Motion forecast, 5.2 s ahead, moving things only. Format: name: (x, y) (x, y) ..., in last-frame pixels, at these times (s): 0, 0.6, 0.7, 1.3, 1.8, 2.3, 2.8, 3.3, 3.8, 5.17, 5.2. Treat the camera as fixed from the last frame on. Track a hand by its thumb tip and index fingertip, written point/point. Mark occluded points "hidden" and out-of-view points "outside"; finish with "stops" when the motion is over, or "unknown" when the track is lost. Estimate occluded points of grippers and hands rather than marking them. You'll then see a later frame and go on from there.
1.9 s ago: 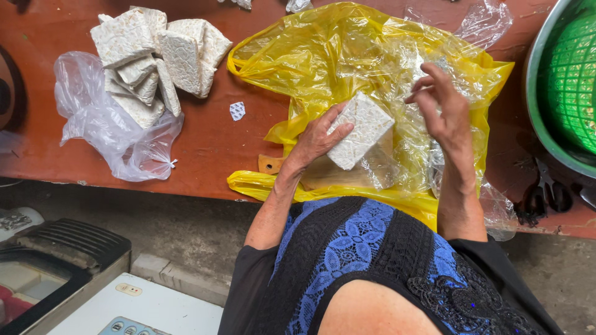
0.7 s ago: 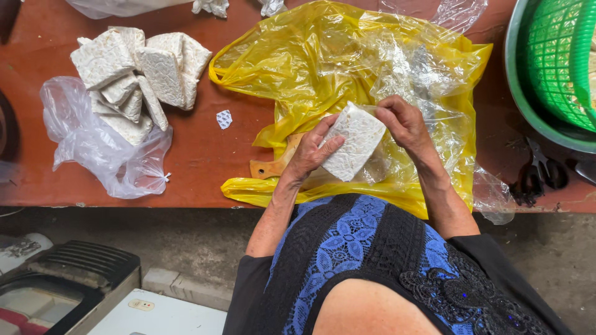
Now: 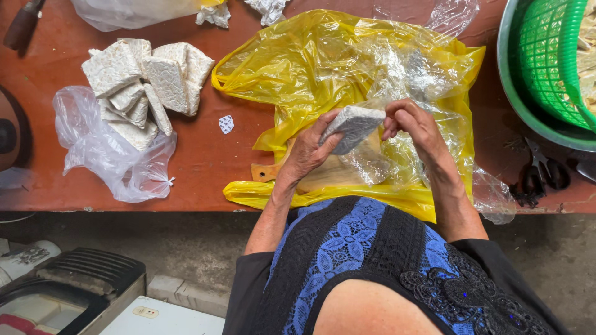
white tempeh block: (353, 128) (358, 130) (357, 128) (360, 137) (364, 129) (355, 144) (364, 143) (349, 132) (339, 131) (302, 117) (290, 116)
left hand: (341, 138)/(341, 113) (345, 138)/(343, 112) (344, 138)/(342, 112) (345, 140)/(347, 120) (353, 136)/(352, 116) (351, 136)/(352, 119) (351, 143)/(357, 126) (335, 137)/(335, 120) (319, 135)/(321, 118) (263, 141)/(255, 123) (248, 142)/(237, 124)
right hand: (399, 114)/(387, 114) (394, 114)/(385, 118) (395, 115)/(384, 113) (391, 111)/(382, 119) (393, 108)/(385, 113) (366, 122)/(371, 120) (365, 115)/(368, 116) (369, 121)/(370, 123) (357, 123)/(352, 129) (348, 91)/(349, 91) (350, 88)/(351, 87)

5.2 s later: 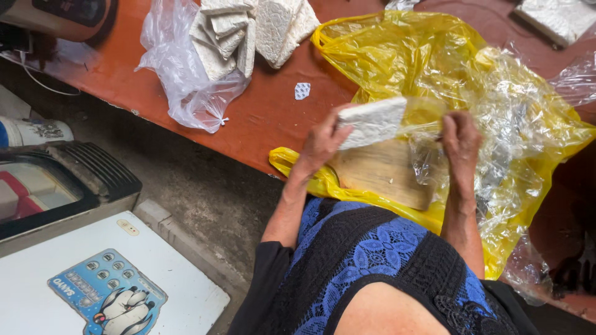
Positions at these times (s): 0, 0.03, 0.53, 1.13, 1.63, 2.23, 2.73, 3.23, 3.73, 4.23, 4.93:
white tempeh block: (372, 123) (361, 117) outside outside stops
white tempeh block: hidden hidden hidden outside outside outside outside (403, 82) (382, 120) (387, 131) (388, 136)
clear plastic wrapper: (424, 119) (424, 118) outside hidden hidden hidden hidden hidden hidden hidden hidden
left hand: (347, 127)/(348, 107) (333, 121)/(332, 100) outside outside outside outside outside (366, 51)/(382, 46) (374, 114)/(381, 104) (384, 125)/(391, 111) (385, 132)/(394, 118)
right hand: (446, 120)/(446, 120) (450, 117)/(450, 117) (574, 19)/outside outside outside outside outside (422, 98)/(425, 67) (402, 125)/(418, 95) (426, 114)/(423, 119) (407, 115)/(406, 117)

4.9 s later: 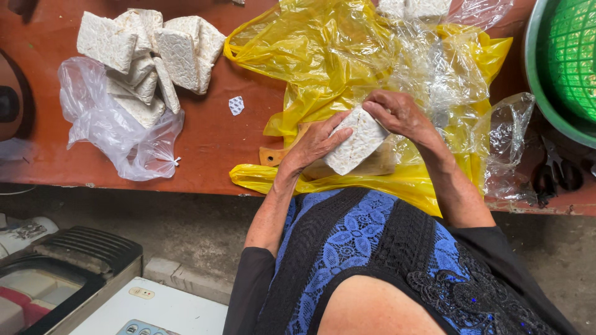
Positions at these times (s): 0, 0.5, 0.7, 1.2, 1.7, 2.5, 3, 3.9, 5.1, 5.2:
white tempeh block: (356, 140) (350, 130) (355, 134) (350, 128) (316, 127) (126, 41) outside stops
white tempeh block: outside outside outside outside outside outside outside outside (359, 122) (355, 122)
clear plastic wrapper: hidden hidden hidden hidden hidden (395, 100) (380, 110) (380, 110) hidden hidden
left hand: (350, 132)/(354, 113) (345, 129)/(344, 108) (347, 130)/(349, 111) (340, 121)/(340, 102) (308, 134)/(296, 111) (141, 75)/(109, 46) outside outside (351, 107)/(352, 94) (348, 110)/(347, 96)
right hand: (366, 105)/(365, 106) (378, 113)/(373, 116) (379, 119)/(371, 121) (359, 117)/(354, 120) (329, 112)/(330, 105) (437, 81)/(432, 68) (396, 83)/(398, 66) (420, 20)/outside (392, 87)/(384, 95) (397, 95)/(385, 95)

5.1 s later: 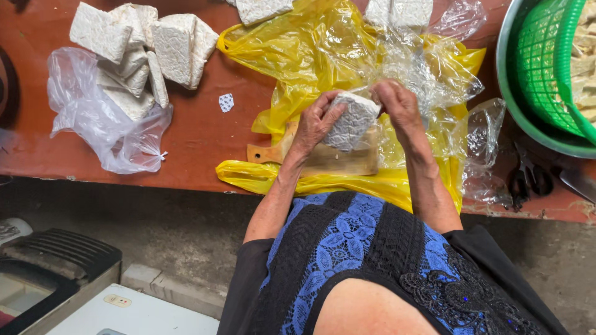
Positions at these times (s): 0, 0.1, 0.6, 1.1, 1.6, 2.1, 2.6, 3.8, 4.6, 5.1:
white tempeh block: (350, 121) (347, 120) (335, 148) (329, 151) (314, 153) (168, 53) (184, 16) stops
white tempeh block: (411, 12) (411, 12) (411, 12) (411, 12) (411, 12) (411, 12) outside (388, 81) (336, 115) (329, 135)
clear plastic wrapper: hidden hidden hidden hidden hidden (355, 122) (360, 65) hidden hidden hidden
left hand: (343, 107)/(344, 95) (340, 109)/(339, 96) (326, 137)/(331, 124) (327, 154)/(326, 136) (298, 150)/(303, 142) (157, 76)/(142, 54) (343, 72)/(339, 45) (328, 119)/(343, 96) (318, 114)/(336, 89) (322, 133)/(331, 109)
right hand: (382, 87)/(374, 95) (387, 95)/(375, 95) (344, 145)/(339, 134) (336, 147)/(335, 145) (327, 145)/(332, 149) (376, 132)/(377, 116) (366, 9)/outside (404, 103)/(382, 55) (367, 103)/(363, 97) (358, 100)/(352, 105)

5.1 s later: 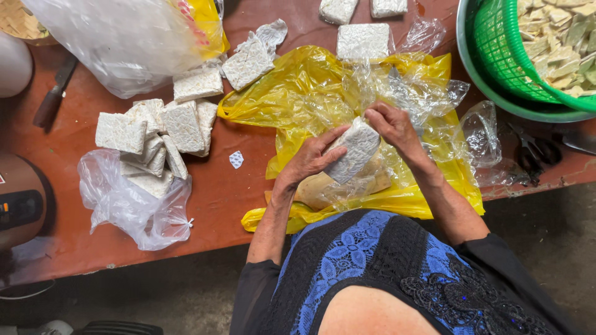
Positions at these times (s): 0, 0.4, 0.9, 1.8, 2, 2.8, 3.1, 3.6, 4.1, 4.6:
white tempeh block: (351, 151) (348, 140) (352, 142) (333, 141) (337, 141) (240, 111) (166, 51) (192, 63) stops
white tempeh block: (388, 6) (388, 6) (388, 6) (388, 6) (388, 6) (388, 6) (388, 6) outside outside outside
clear plastic wrapper: hidden hidden hidden hidden hidden (357, 147) (366, 79) (368, 69) hidden hidden
left hand: (344, 150)/(347, 127) (339, 142)/(342, 118) (341, 137)/(341, 119) (338, 144)/(330, 123) (342, 145)/(332, 122) (217, 124)/(205, 108) (175, 72)/(162, 52) (226, 76)/(221, 62) (289, 81)/(288, 65) (303, 87)/(304, 70)
right hand: (370, 112)/(366, 118) (379, 123)/(373, 127) (370, 117)/(355, 117) (341, 133)/(342, 120) (338, 130)/(342, 128) (378, 123)/(377, 117) (373, 57)/(367, 50) outside outside outside

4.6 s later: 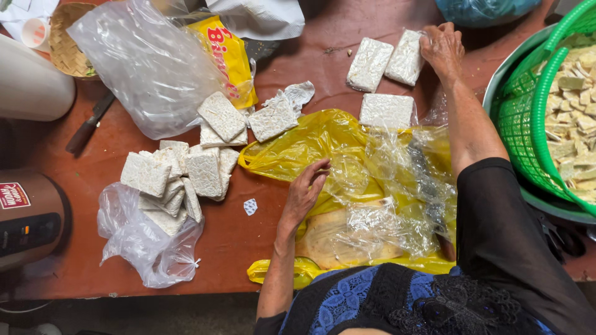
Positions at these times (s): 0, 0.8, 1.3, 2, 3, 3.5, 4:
white tempeh block: (406, 58) (349, 206) (345, 217) (353, 231) (339, 222) (343, 216) (326, 230)
left hand: (324, 175)/(326, 160) (339, 209)/(333, 187) (335, 225)/(329, 204) (336, 238)/(338, 212) (333, 237)/(326, 220) (334, 231)/(327, 215) (318, 231)/(320, 213)
right hand: (425, 39)/(428, 26) (367, 179)/(363, 174) (380, 196)/(370, 188) (384, 210)/(378, 211) (364, 204)/(362, 203) (370, 210)/(364, 202) (371, 206)/(367, 210)

